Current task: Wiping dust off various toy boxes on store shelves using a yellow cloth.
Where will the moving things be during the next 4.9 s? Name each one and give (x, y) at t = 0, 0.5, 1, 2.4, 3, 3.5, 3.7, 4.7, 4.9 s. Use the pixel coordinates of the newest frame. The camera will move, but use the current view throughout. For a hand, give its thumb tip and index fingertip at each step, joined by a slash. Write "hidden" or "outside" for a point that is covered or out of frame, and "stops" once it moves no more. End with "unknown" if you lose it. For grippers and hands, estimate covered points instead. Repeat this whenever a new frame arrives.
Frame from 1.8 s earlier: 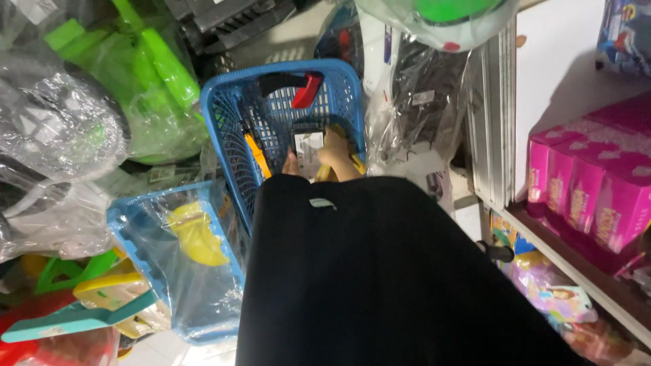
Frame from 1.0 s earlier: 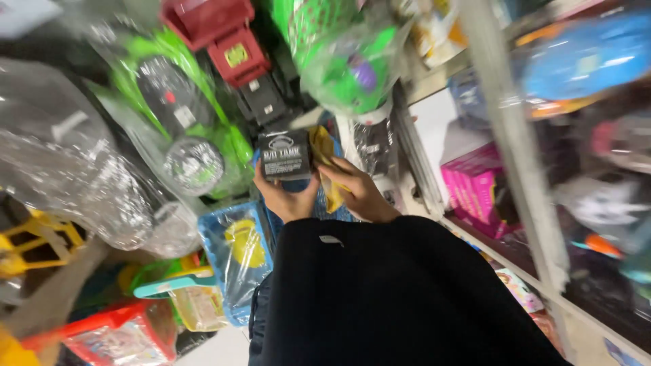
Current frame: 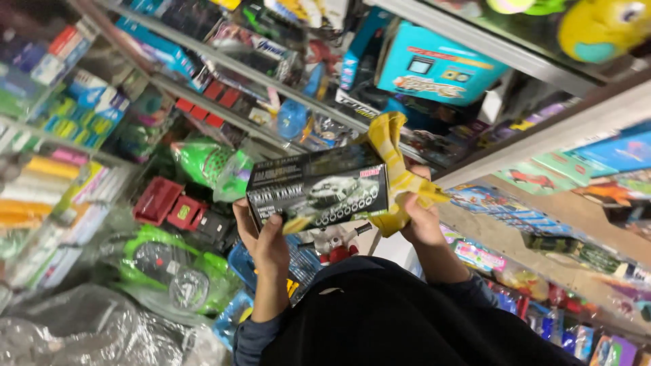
black toy tank box: (318, 189) (339, 210) (331, 216) (317, 219) (318, 225) (316, 219) (345, 241) (315, 227) (312, 225)
yellow checked cloth: (397, 173) (401, 167) (404, 185) (400, 204) (398, 201) (396, 191) (409, 170) (389, 209) (382, 202)
left hand: (275, 215)/(247, 193) (314, 244)/(284, 197) (299, 252)/(274, 210) (296, 271)/(269, 228) (293, 280)/(269, 235) (293, 279)/(266, 231) (293, 284)/(273, 234) (256, 264)/(250, 233) (258, 263)/(255, 231)
right hand: (407, 196)/(407, 168) (412, 199)/(408, 201) (422, 207)/(407, 164) (431, 224)/(406, 182) (427, 215)/(401, 173) (421, 210)/(398, 167) (432, 210)/(406, 164) (406, 227)/(392, 219) (409, 217)/(397, 226)

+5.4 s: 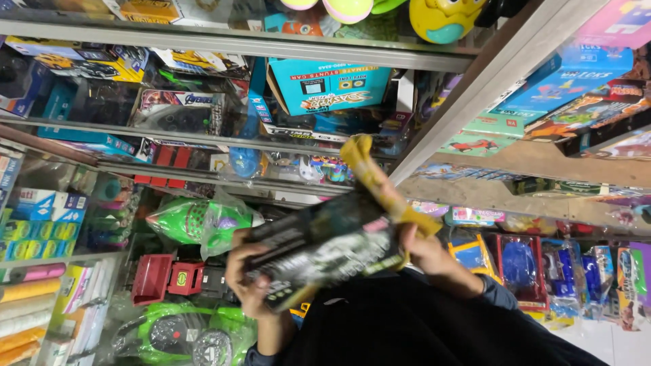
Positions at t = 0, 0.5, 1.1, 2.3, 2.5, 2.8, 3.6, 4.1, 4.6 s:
black toy tank box: (323, 249) (335, 233) (323, 236) (326, 228) (278, 220) (262, 215) (299, 223) (273, 223) (288, 229)
yellow checked cloth: (384, 190) (406, 187) (367, 185) (360, 181) (332, 232) (314, 224) (343, 179) (314, 221) (323, 202)
left hand: (267, 282)/(263, 247) (292, 297)/(279, 235) (327, 286)/(287, 215) (305, 239)/(279, 199) (275, 235)/(249, 198) (262, 232)/(237, 197) (283, 235)/(254, 197) (267, 242)/(244, 206) (282, 246)/(254, 203)
right hand: (403, 232)/(379, 199) (429, 227)/(416, 179) (373, 254)/(358, 194) (349, 240)/(349, 159) (336, 263)/(321, 195) (318, 257)/(307, 207) (333, 227)/(339, 176) (315, 246)/(311, 204) (326, 246)/(308, 182)

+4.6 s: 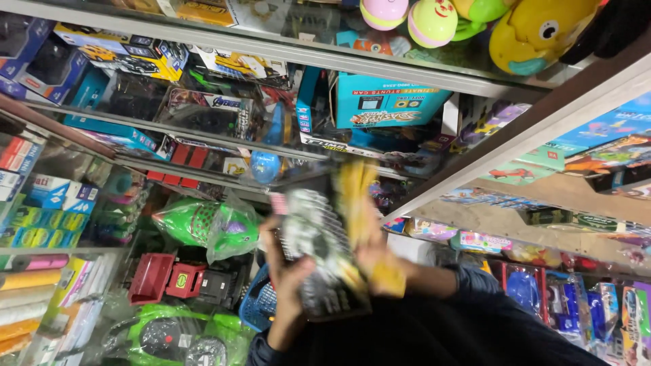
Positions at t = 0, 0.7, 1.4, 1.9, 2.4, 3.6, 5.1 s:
black toy tank box: (320, 244) (299, 231) (317, 240) (331, 245) (347, 253) (360, 246) (357, 258)
yellow checked cloth: (364, 222) (356, 252) (364, 225) (376, 226) (380, 189) (402, 184) (400, 191)
left hand: (316, 261)/(286, 214) (306, 260)/(273, 213) (311, 258)/(278, 216) (334, 265)/(298, 216) (330, 266)/(297, 217) (335, 284)/(303, 220) (327, 296)/(295, 253)
right hand: (364, 267)/(350, 200) (365, 282)/(354, 210) (387, 273)/(360, 212) (381, 260)/(364, 196) (388, 246)/(370, 198) (428, 215)/(410, 174) (428, 208)/(394, 178)

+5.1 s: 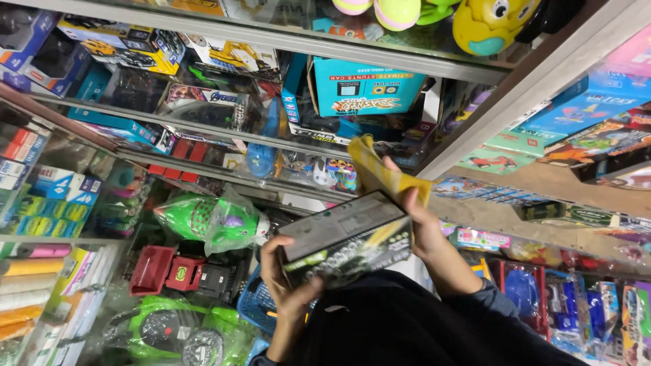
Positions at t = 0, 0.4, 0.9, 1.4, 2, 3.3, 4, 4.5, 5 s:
black toy tank box: (344, 242) (311, 229) (333, 239) (350, 249) (340, 238) (316, 227) (333, 247) (343, 227) (329, 223)
yellow checked cloth: (387, 176) (382, 209) (384, 190) (392, 184) (399, 188) (397, 216) (383, 185) (392, 173) (360, 158)
left hand: (314, 279)/(283, 238) (302, 274)/(270, 239) (313, 286)/(284, 246) (315, 288)/(289, 244) (312, 286)/(278, 242) (306, 285)/(267, 246) (305, 295)/(271, 251) (324, 284)/(304, 222) (327, 262)/(293, 210)
right hand: (412, 191)/(382, 164) (406, 199)/(375, 172) (411, 196)/(378, 168) (422, 197)/(389, 165) (426, 204)/(395, 169) (427, 209)/(394, 174) (414, 205)/(381, 175) (417, 186)/(387, 140) (372, 226)/(353, 217)

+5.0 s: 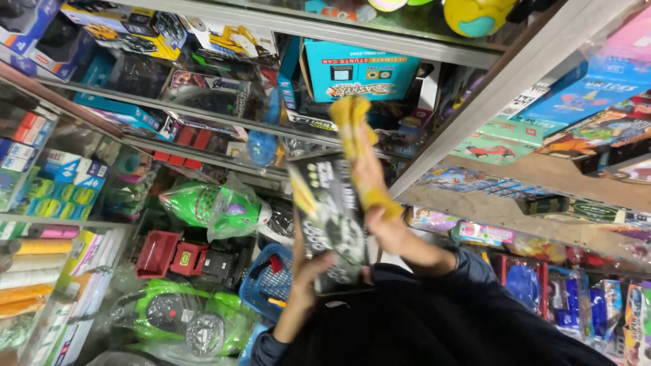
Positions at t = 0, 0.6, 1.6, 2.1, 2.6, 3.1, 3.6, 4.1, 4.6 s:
black toy tank box: (329, 221) (325, 211) (343, 226) (305, 211) (336, 225) (315, 219) (316, 216) (324, 226) (304, 209)
yellow checked cloth: (361, 158) (366, 192) (386, 176) (355, 235) (371, 184) (357, 229) (356, 212) (355, 212) (339, 247)
left hand: (324, 259)/(293, 208) (325, 249)/(286, 187) (335, 267)/(301, 191) (311, 253)/(277, 190) (328, 264)/(302, 195) (304, 258)/(283, 198) (305, 257)/(295, 213) (301, 254)/(295, 210) (292, 248)/(293, 221)
right hand: (371, 225)/(353, 217) (390, 243)/(367, 209) (386, 230)/(377, 164) (354, 276)/(353, 221) (368, 248)/(368, 188) (351, 267)/(359, 208) (355, 263)/(358, 182) (322, 307)/(329, 279) (335, 306)/(332, 267)

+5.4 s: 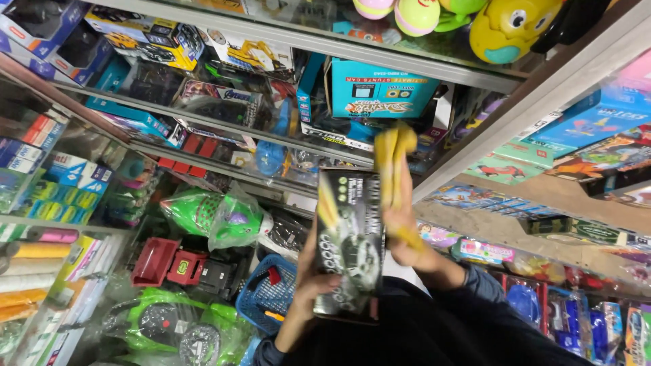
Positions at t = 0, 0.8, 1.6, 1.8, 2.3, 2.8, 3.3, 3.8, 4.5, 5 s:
black toy tank box: (349, 244) (324, 226) (317, 207) (310, 213) (330, 224) (343, 241) (333, 230) (338, 240) (324, 229) (326, 238)
yellow checked cloth: (395, 183) (367, 241) (365, 229) (365, 227) (354, 216) (350, 212) (338, 207) (343, 193) (349, 211) (344, 225)
left hand: (326, 282)/(313, 213) (324, 269)/(305, 198) (283, 225)/(303, 206) (290, 238)/(315, 217) (304, 228)/(320, 217) (317, 242)/(337, 233) (312, 231)/(324, 214) (321, 238)/(337, 231) (293, 226)/(314, 213) (291, 237)/(324, 228)
right hand: (367, 246)/(391, 167) (370, 285)/(358, 191) (361, 269)/(363, 243) (368, 267)/(361, 244) (368, 269)/(325, 273) (354, 265)/(305, 263) (347, 272)/(303, 251) (344, 248)/(309, 244) (370, 298)/(328, 279) (368, 284)/(338, 276)

